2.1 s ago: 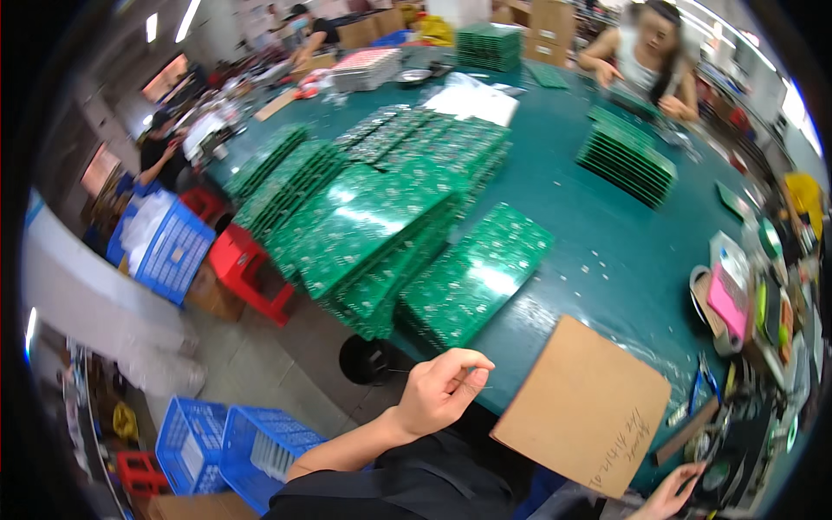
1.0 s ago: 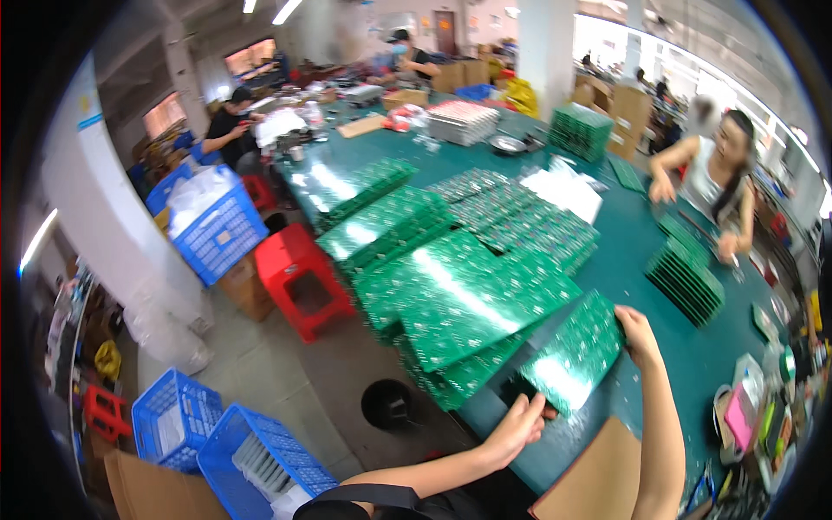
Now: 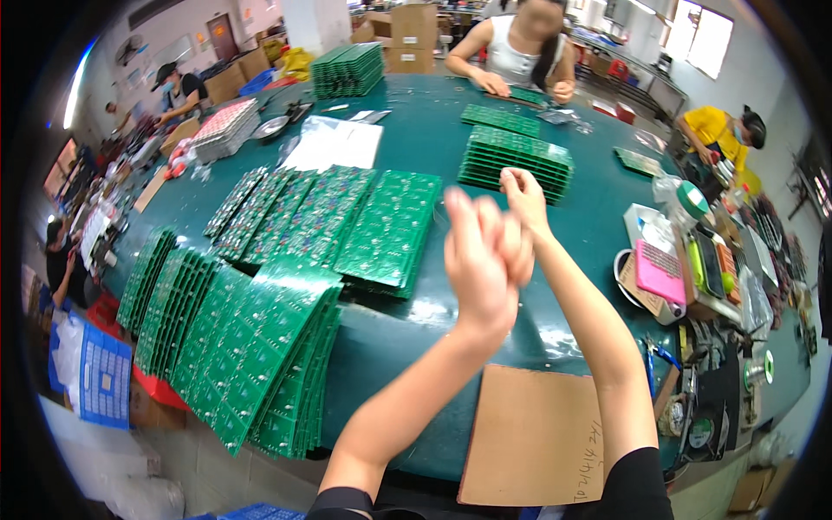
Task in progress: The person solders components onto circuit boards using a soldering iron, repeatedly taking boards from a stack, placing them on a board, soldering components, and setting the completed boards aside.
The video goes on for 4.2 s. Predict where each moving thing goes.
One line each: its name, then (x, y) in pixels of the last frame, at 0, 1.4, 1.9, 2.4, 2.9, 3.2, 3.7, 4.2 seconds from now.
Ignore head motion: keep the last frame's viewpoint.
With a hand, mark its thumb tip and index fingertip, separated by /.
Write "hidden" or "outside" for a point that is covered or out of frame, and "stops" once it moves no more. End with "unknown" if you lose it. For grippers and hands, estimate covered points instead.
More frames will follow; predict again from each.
stack of green circuit boards: (517, 162) (523, 213) (555, 272) (552, 274) (555, 285) stops
cardboard pad with pink foam backing: (536, 435) (536, 435) (536, 435) (536, 435) (544, 436) (612, 369) (557, 236) (570, 239)
thin solder wire: hidden (447, 441) (447, 441) (447, 441) (410, 415) (426, 378) (449, 320) (464, 328)
left hand: (444, 189)/(481, 247) (458, 199)/(456, 213) (477, 258)/(480, 259) (406, 261)/(446, 255) (475, 437)/(472, 410) (408, 318)/(475, 307) (492, 216)/(493, 211) (495, 226)/(492, 225)
right hand: (502, 172)/(502, 171) (585, 213)/(574, 221) (616, 273)/(597, 275) (618, 269)/(594, 275) (611, 422)/(622, 427) (731, 381)/(722, 353) (617, 247)/(613, 252) (635, 258)/(626, 249)

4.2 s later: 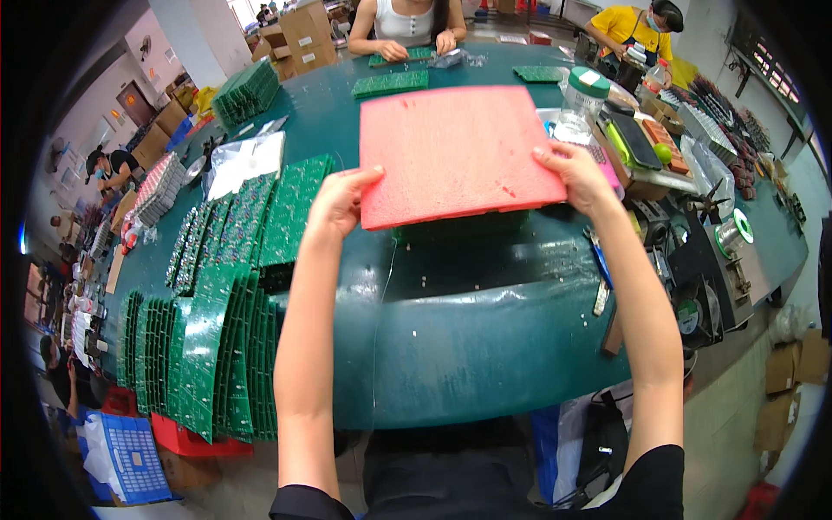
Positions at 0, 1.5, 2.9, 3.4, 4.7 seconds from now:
cardboard pad with pink foam backing: (459, 156) (493, 361) stops
soldering iron: hidden (668, 326) (509, 369) (502, 373) (570, 363)
thin solder wire: (389, 273) (400, 323) (451, 332) (463, 333) (512, 327)
left hand: (379, 170)/(382, 171) (392, 323)/(392, 317) (433, 336)/(433, 324) (445, 333)/(448, 325) (499, 323)/(501, 313)
right hand: (534, 150)/(528, 147) (683, 349)/(678, 340) (515, 388)/(536, 375) (504, 389)/(520, 378) (577, 378)/(594, 371)

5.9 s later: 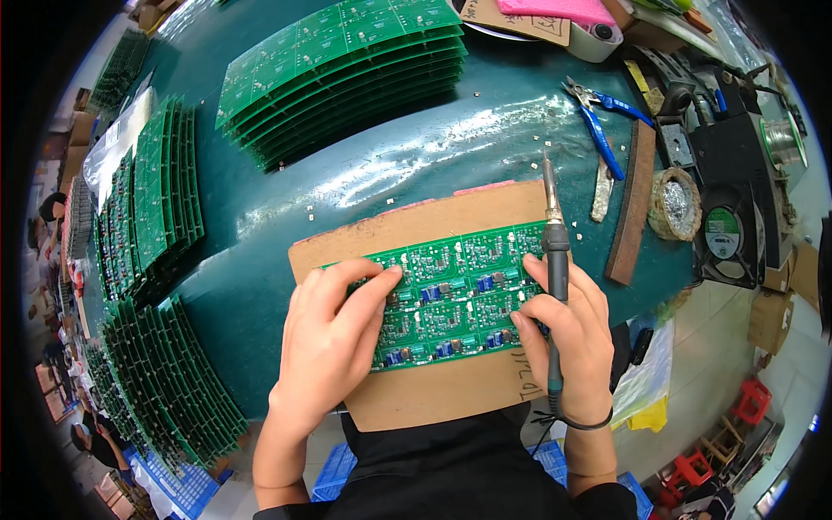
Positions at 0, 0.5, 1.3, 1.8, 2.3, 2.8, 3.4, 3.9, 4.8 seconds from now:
soldering iron: (556, 266) (617, 324) (605, 315) (601, 370) (600, 372) (554, 381) (516, 391) (514, 396) (452, 410)
thin solder wire: (393, 318) (453, 335) (521, 237) (532, 293) (534, 294) (486, 301) (439, 310) (432, 313) (370, 322)
left hand: (371, 300)/(391, 272) (442, 342)/(436, 332) (503, 242)/(500, 233) (508, 300)/(516, 294) (513, 301)/(516, 299) (468, 305)/(467, 301) (422, 320)/(418, 316) (405, 330)/(404, 322) (357, 334)/(347, 335)
right hand: (525, 318)/(530, 303) (624, 351)/(635, 316) (618, 336)/(621, 311) (610, 391)/(613, 367) (607, 394)/(610, 368) (559, 399)/(567, 375) (522, 411)/(528, 387) (516, 418)/(523, 394) (457, 430)/(460, 408)

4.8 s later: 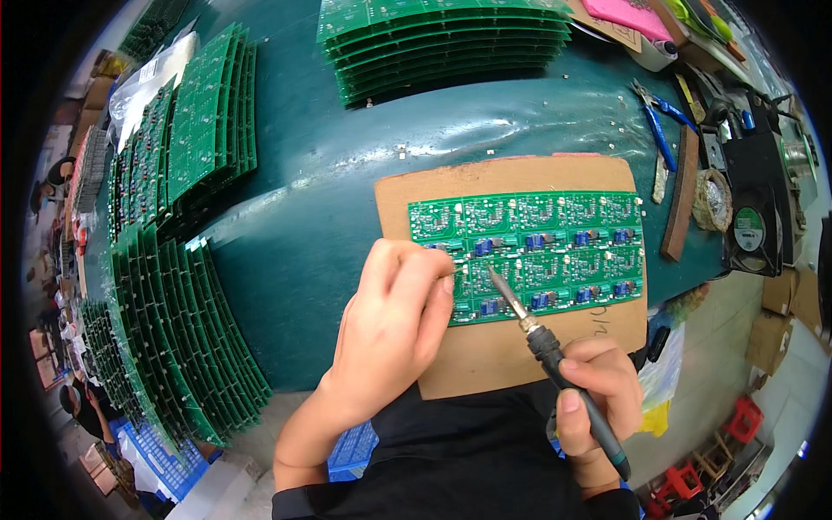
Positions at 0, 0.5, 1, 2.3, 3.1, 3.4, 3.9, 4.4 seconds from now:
green circuit board panel: (529, 257) (529, 257) (529, 257) (529, 257) (512, 284) stops
soldering iron: (554, 361) (497, 360) (709, 286) (624, 201) (633, 305) (631, 303) (624, 309) (623, 311)
thin solder wire: (465, 269) (430, 270) (363, 282) hidden (452, 381) (454, 376) (461, 373) (467, 369)
left hand: (445, 284)/(439, 282) (414, 285)/(414, 280) (381, 268)/(370, 249) (371, 367)/(372, 349) (459, 355)/(467, 331) stops
right hand: (554, 384)/(566, 357) (501, 379)/(505, 352) (712, 261)/(723, 242) (581, 211)/(602, 189) (572, 330)/(600, 325) (572, 326)/(600, 316) (570, 325)/(586, 325) (580, 329)/(587, 329)

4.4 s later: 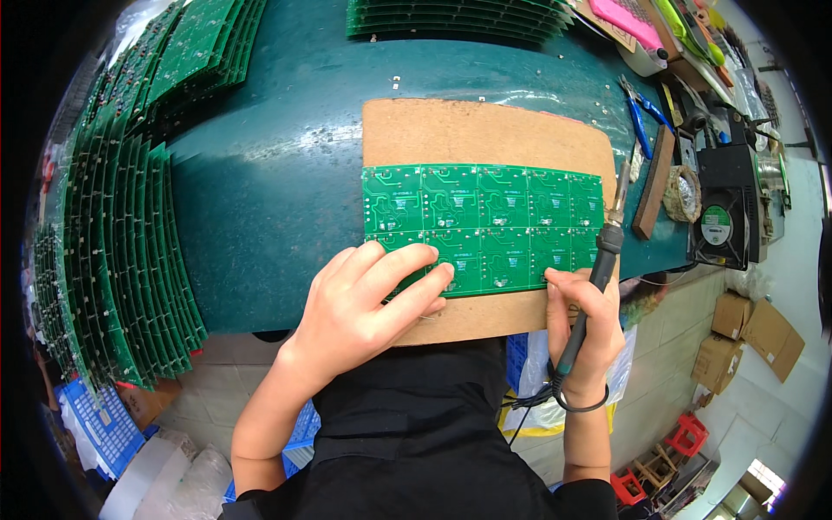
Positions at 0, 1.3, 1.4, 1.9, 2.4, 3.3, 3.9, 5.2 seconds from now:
cardboard pad with pink foam backing: (489, 221) (489, 221) (489, 221) (489, 221) (489, 221) (489, 221) (540, 192) outside
green circuit board panel: (486, 230) (484, 239) (495, 239) (495, 239) (505, 237) (216, 184) stops
soldering iron: (603, 264) (584, 153) (606, 161) (593, 274) (657, 249) (660, 290) (696, 282) outside
thin solder wire: (433, 315) hidden hidden (522, 191) (529, 190) (278, 220) hidden hidden
left hand: (430, 302)/(443, 272) (439, 200)/(456, 182) (481, 193)/(496, 181) (497, 198)/(502, 186) (501, 200)/(514, 192) (258, 232)/(250, 238) (374, 177)/(383, 116) outside
right hand: (555, 285)/(568, 277) (551, 189)/(563, 160) (574, 198)/(587, 161) (603, 296)/(598, 265) (670, 275)/(666, 248) (662, 248)/(651, 237) (681, 238)/(685, 233) outside

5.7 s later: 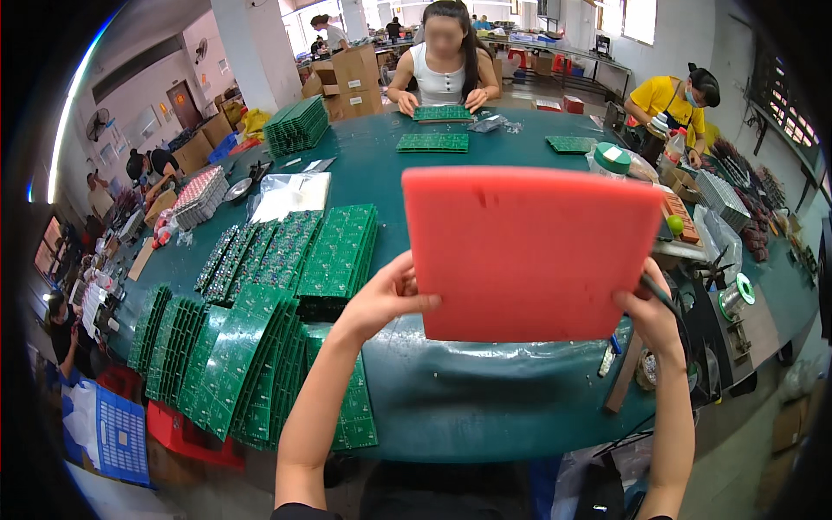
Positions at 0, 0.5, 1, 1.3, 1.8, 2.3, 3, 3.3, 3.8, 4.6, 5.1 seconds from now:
cardboard pad with pink foam backing: (526, 253) (513, 417) stops
soldering iron: (654, 289) (604, 388) (612, 380) (590, 407) (495, 413) (499, 417) (519, 416) (554, 415) (548, 415) (576, 415) (606, 416)
thin solder wire: hidden hidden hidden (446, 373) (461, 368) (463, 366) (490, 374) (499, 373) (518, 377) (543, 377) (563, 376)
left hand: (439, 301)/(439, 260) (434, 399)/(455, 401) (421, 395)/(445, 388) (434, 371)/(442, 370) (448, 374)/(447, 367) (450, 376)/(450, 369) (477, 379)/(480, 372) (487, 379)/(491, 370) (502, 382)/(508, 374) (530, 384)/(534, 374) (550, 385)/(552, 375)
right hand: (611, 296)/(627, 274) (594, 411)/(597, 407) (599, 407)/(603, 398) (582, 428)/(589, 402) (495, 425)/(500, 408) (498, 433)/(501, 411) (517, 428)/(520, 410) (553, 428)/(556, 413) (545, 429)/(548, 410) (575, 426)/(576, 412) (608, 427)/(608, 417)

